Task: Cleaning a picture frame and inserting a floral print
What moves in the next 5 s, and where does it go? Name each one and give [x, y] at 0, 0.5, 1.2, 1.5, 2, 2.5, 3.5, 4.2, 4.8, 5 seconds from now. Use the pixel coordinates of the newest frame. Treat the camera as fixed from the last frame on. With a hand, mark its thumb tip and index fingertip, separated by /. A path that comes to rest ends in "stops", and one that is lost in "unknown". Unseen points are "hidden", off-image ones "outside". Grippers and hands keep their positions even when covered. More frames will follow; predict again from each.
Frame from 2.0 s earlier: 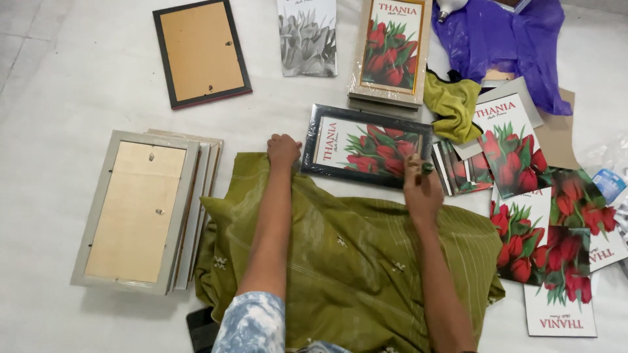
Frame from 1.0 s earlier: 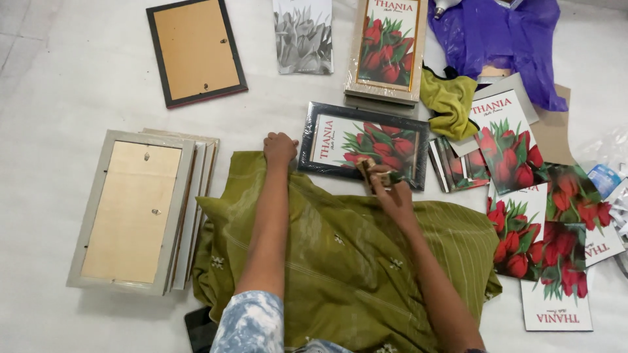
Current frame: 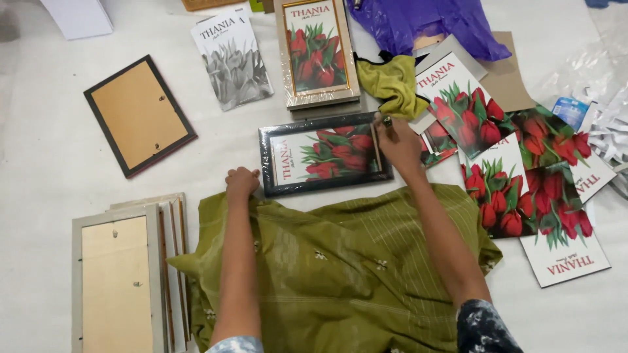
wooden paint brush: [383, 132] [338, 145] [340, 151] [391, 121] [346, 144] [311, 169] [332, 159] [385, 157] [342, 161] [317, 170]
right hand: [375, 120]/[379, 133] [339, 140]/[341, 143] [343, 145]/[347, 149] [384, 115]/[387, 113] [340, 143]/[346, 141] [314, 173]/[304, 166] [329, 156]/[328, 152] [383, 155]/[376, 148] [330, 172]/[327, 166] [301, 177]/[297, 170]

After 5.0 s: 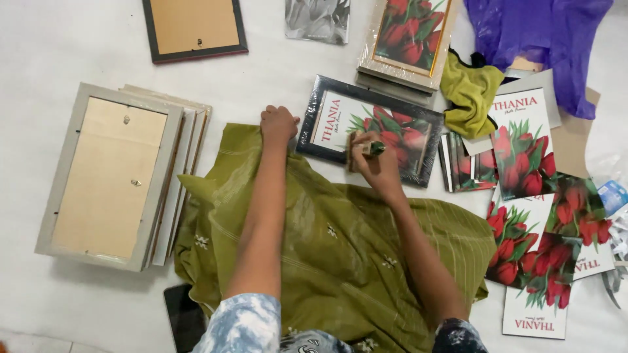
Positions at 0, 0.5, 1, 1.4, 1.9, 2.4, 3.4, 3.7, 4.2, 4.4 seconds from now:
wooden paint brush: [361, 150] [380, 123] [387, 102] [332, 96] [498, 148] [472, 197] [478, 210] stops
clear spray bottle with blue nozzle: [611, 197] [611, 197] [611, 197] [611, 197] [611, 197] [611, 197] [611, 197] outside outside [546, 179]
left hand: [298, 120]/[280, 118] [298, 119]/[281, 119] [301, 121]/[283, 121] [300, 121]/[282, 121] [298, 121]/[281, 120] [307, 124]/[285, 122] [280, 137]/[261, 144] [282, 134]/[264, 141] [317, 144]/[297, 142] [400, 170]/[387, 148]
right hand: [352, 154]/[352, 145] [385, 118]/[388, 127] [383, 101]/[381, 108] [333, 97]/[344, 97] [492, 151]/[496, 151] [470, 181]/[473, 183] [603, 193]/outside outside outside [594, 192]/[546, 182]

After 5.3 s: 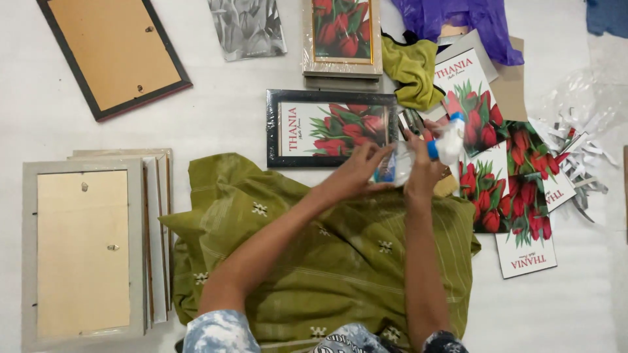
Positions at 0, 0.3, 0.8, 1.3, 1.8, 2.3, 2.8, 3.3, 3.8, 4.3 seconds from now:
clear spray bottle with blue nozzle: [414, 159] [410, 197] [395, 191] [472, 142] [243, 61] [219, 90] stops
yellow-green cloth with black trim: [412, 72] [412, 72] [412, 72] [412, 72] [412, 72] [412, 72] [421, 76] [429, 137] [399, 121] [372, 144]
left hand: [389, 181]/[385, 142] [301, 85]/[286, 77] [265, 78]/[258, 80] [265, 78]/[259, 80] [324, 146]/[320, 148] [309, 124]/[304, 121] [306, 114]/[293, 112] [377, 140]/[363, 99] [365, 124]/[377, 111] [310, 125]/[294, 113]
right hand: [412, 135]/[436, 124] [399, 177]/[402, 161] [373, 174]/[384, 169] [476, 130]/[482, 124] [236, 75]/[237, 48] [254, 74]/[256, 46] [433, 87]/[438, 83] [471, 86]/[451, 91] [440, 113]/[433, 116] [357, 135]/[366, 113]

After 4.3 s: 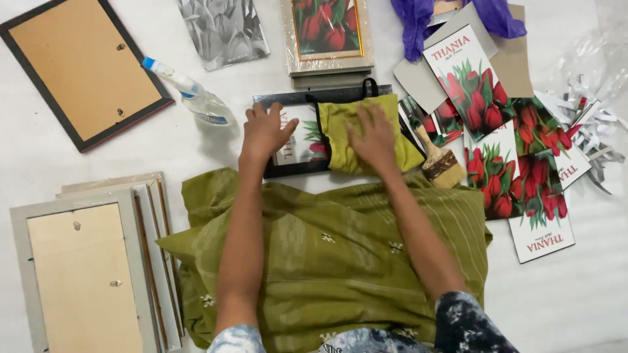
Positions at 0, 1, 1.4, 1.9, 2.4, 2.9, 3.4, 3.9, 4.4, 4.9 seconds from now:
yellow-green cloth with black trim: [365, 134] [342, 130] [371, 128] [373, 126] [301, 126] [291, 134] [356, 132] [311, 150] [376, 141] [333, 153]
left hand: [298, 123]/[279, 112] [268, 127]/[262, 118] [271, 126]/[263, 119] [267, 131]/[263, 115] [260, 103]/[253, 108] [253, 91]/[244, 100] [267, 93]/[262, 105] [269, 109]/[255, 110] [273, 118]/[260, 111] [274, 112]/[259, 107]
right hand: [347, 128]/[354, 104] [295, 144]/[289, 124] [374, 132]/[376, 113] [363, 125]/[371, 101] [276, 121]/[273, 100] [258, 151]/[254, 130] [335, 133]/[338, 107] [298, 153]/[293, 133] [345, 149]/[343, 128] [309, 158]/[313, 142]

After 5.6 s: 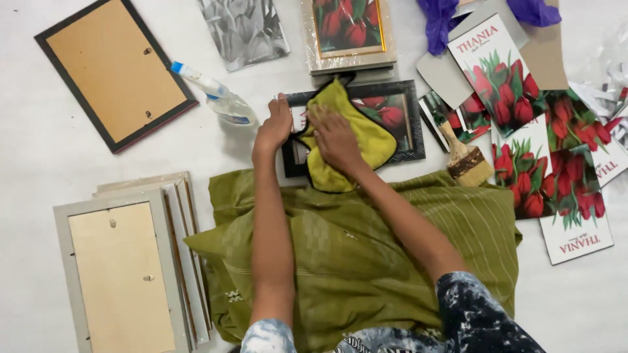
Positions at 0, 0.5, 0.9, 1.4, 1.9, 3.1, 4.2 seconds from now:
yellow-green cloth with black trim: [345, 136] [327, 150] [401, 138] [326, 168] [395, 137] [357, 147] [351, 139]
left hand: [284, 101]/[276, 102] [289, 103]/[273, 110] [298, 110]/[279, 114] [296, 106]/[281, 114] [288, 102]/[279, 113] [287, 112]/[278, 112] [293, 121]/[272, 116]
right hand: [315, 130]/[307, 109] [295, 160]/[293, 145] [384, 140]/[382, 119] [302, 188]/[304, 181] [378, 125]/[376, 102] [327, 164]/[322, 142] [328, 139]/[337, 113]

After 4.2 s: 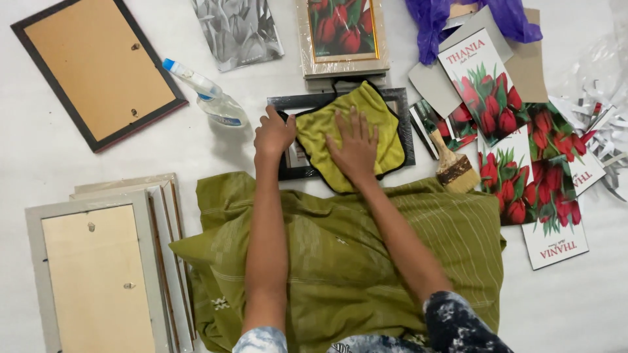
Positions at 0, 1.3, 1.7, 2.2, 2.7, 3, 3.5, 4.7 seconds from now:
yellow-green cloth with black trim: [350, 137] [372, 141] [362, 145] [387, 125] [399, 116] [357, 131] [387, 123] [306, 144]
left hand: [292, 117]/[270, 111] [281, 104]/[272, 105] [281, 104]/[271, 108] [284, 105]/[274, 111] [284, 106]/[275, 111] [286, 107]/[276, 113] [281, 109]/[274, 113] [269, 90]/[258, 101]
right hand: [327, 136]/[337, 111] [348, 156]/[349, 139] [336, 150]/[337, 137] [438, 122]/[411, 106] [395, 121]/[399, 93] [336, 144]/[343, 122] [387, 127]/[387, 118] [280, 149]/[282, 130]

